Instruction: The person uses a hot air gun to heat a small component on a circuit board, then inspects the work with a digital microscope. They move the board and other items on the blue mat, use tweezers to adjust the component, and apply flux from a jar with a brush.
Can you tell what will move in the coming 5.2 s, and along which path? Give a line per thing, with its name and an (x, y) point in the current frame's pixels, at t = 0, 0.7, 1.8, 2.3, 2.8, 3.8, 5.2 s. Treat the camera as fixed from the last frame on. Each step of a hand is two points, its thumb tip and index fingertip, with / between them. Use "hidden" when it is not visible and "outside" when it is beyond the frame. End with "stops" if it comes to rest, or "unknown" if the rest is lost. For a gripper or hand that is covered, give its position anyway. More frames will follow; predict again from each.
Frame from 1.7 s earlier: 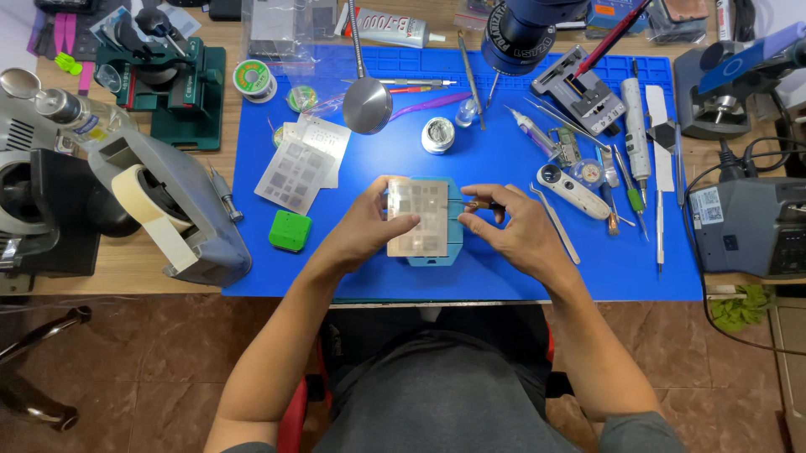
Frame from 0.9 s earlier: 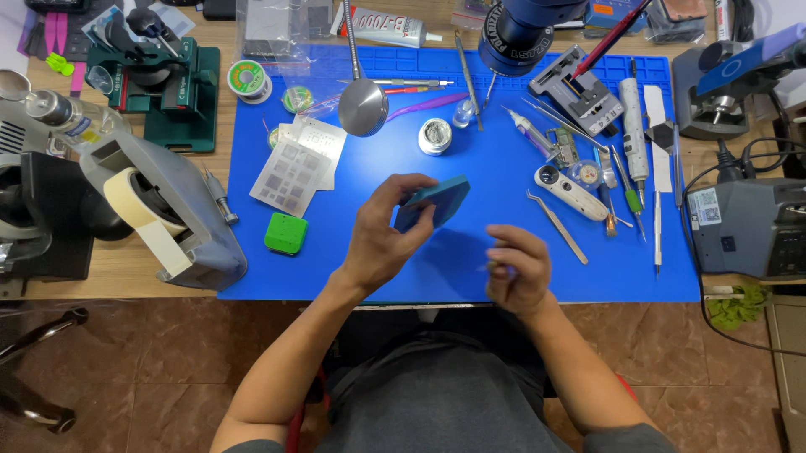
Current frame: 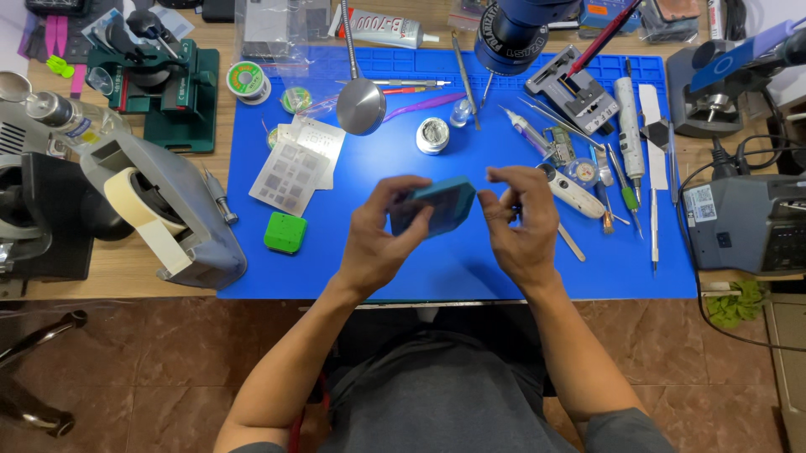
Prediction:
teal reballing base: (437, 208) (430, 227) stops
metal reballing stencil: (423, 211) (414, 223) stops
black and gold precision knife: (516, 206) (497, 211) (480, 201) stops
left hand: (427, 212)/(426, 182) (411, 205)/(407, 182) (431, 241)/(420, 221) (432, 243)/(422, 222) (432, 243)/(423, 221) (437, 245)/(422, 221) (439, 247)/(421, 222)
right hand: (478, 191)/(490, 167) (455, 202)/(453, 198) (437, 196)/(443, 203) (436, 196)/(442, 202) (433, 196)/(438, 200) (432, 197)/(436, 200) (433, 203)/(437, 205)

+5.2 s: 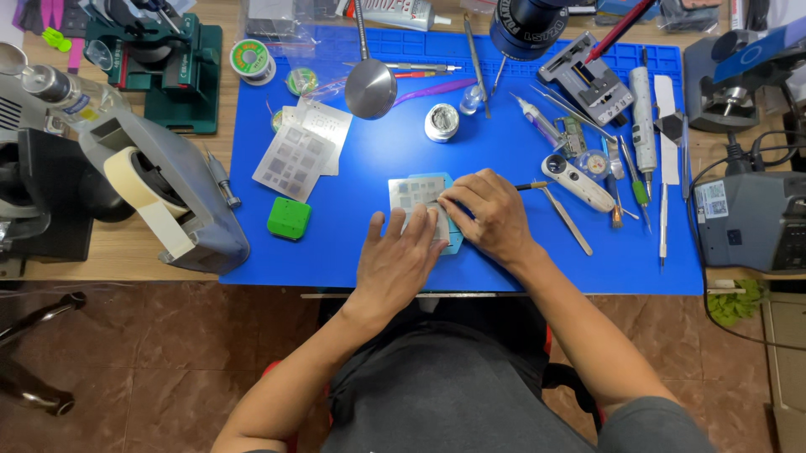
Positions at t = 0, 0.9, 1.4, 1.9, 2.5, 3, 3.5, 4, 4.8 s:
left hand: (447, 238)/(429, 212) (450, 240)/(431, 212) (449, 239)/(429, 213) (448, 240)/(428, 213) (449, 240)/(429, 213) (451, 239)/(429, 212) (450, 239)/(429, 213) (449, 237)/(430, 213) (410, 210)/(406, 195)

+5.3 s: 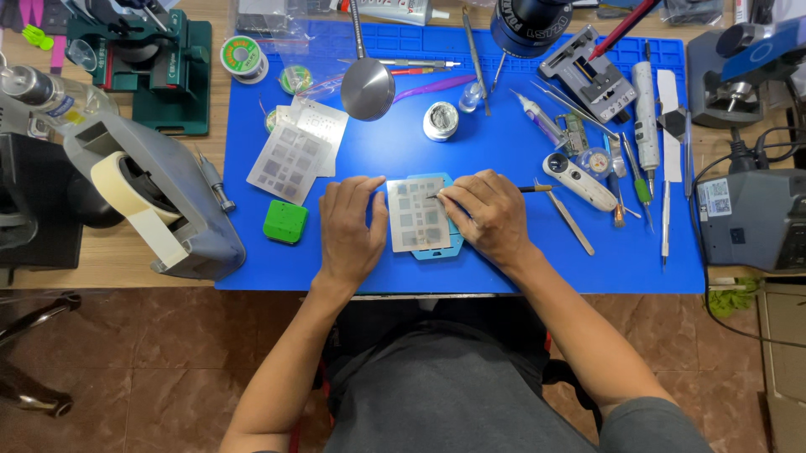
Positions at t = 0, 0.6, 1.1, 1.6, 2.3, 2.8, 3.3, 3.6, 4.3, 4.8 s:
black and gold precision knife: (490, 193) (484, 184) (485, 187) (486, 188) (488, 188) (488, 187) (484, 184) (498, 214) (503, 222) (499, 239)
right hand: (444, 190)/(447, 193) (440, 187)/(443, 191) (439, 188)/(441, 191) (440, 190)/(441, 192) (443, 192)/(445, 194) (442, 192)/(445, 193) (439, 188)/(441, 190) (459, 216)/(461, 218) (483, 207)/(470, 196) (490, 237)/(476, 225)

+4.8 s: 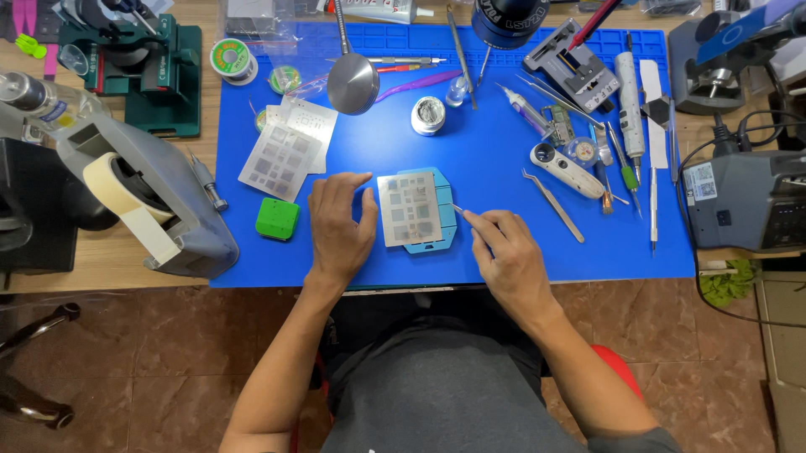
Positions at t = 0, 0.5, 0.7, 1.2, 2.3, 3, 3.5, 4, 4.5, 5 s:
black and gold precision knife: (489, 229) (492, 250) (500, 266) (539, 229) hidden hidden hidden hidden hidden (491, 331)
left hand: (367, 189)/(373, 177) (368, 189)/(374, 177) (368, 188)/(374, 177) (378, 193)/(378, 190) (367, 188)/(365, 181) (365, 189)/(369, 180) (363, 191)/(366, 179) (383, 199)/(385, 189) (386, 201)/(396, 191) (373, 198)/(357, 177)
right hand: (480, 228)/(465, 216) (481, 251)/(466, 238) (491, 259)/(477, 246) (510, 213)/(504, 207) (438, 230)/(463, 169) (466, 262)/(477, 215) (447, 328)/(444, 300) (477, 311)/(466, 312) (450, 308)/(442, 305) (514, 326)/(509, 324)

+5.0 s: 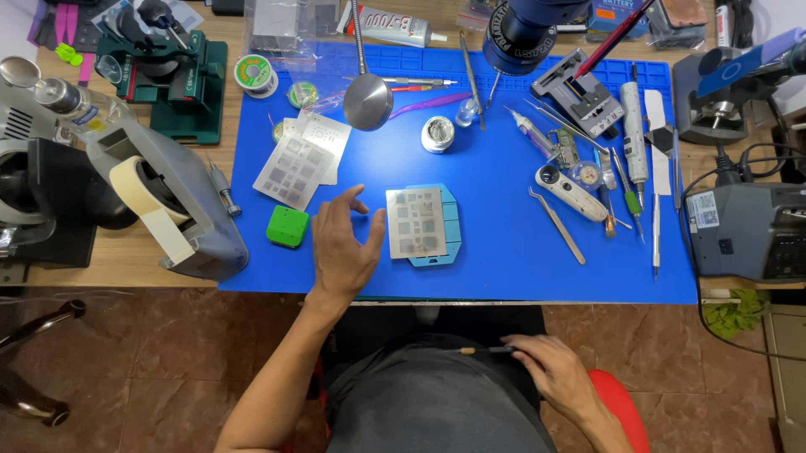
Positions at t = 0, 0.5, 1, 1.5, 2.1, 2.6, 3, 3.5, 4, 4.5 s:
metal reballing stencil: (416, 223) (416, 223) (416, 223) (419, 208) stops
black and gold precision knife: (491, 350) (534, 195) (512, 175) stops
gray metal spatula: (472, 78) (472, 78) (472, 78) (472, 78) (472, 78) (472, 78) (472, 78) (472, 78) (472, 78) (495, 120)
left hand: (381, 213)/(367, 193) (429, 281)/(378, 193) (379, 236)/(358, 189) (401, 258)/(373, 194) (400, 253)/(373, 194) (400, 255)/(379, 197) (379, 210)/(374, 226) (369, 204)/(367, 204) (375, 204)/(360, 210) (381, 193)/(376, 179)
right hand: (515, 347)/(509, 344) (491, 198)/(478, 182) (470, 218)/(467, 192) (451, 244)/(472, 196) (456, 245)/(481, 198) (457, 245)/(474, 203) (484, 190)/(489, 205) (434, 109)/(430, 102) (484, 84)/(487, 84) (488, 121)/(507, 135)

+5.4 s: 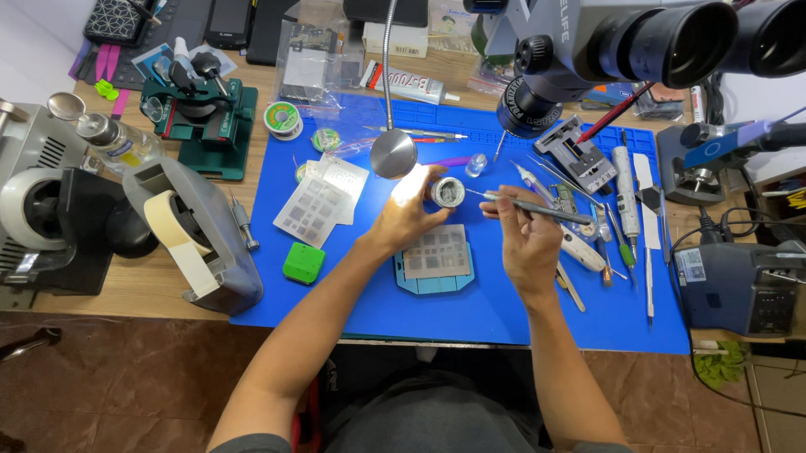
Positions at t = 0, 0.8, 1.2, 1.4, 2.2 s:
gray metal spatula: (531, 206) (491, 187) stops
right hand: (502, 199)/(501, 194) (472, 185)/(475, 189) stops

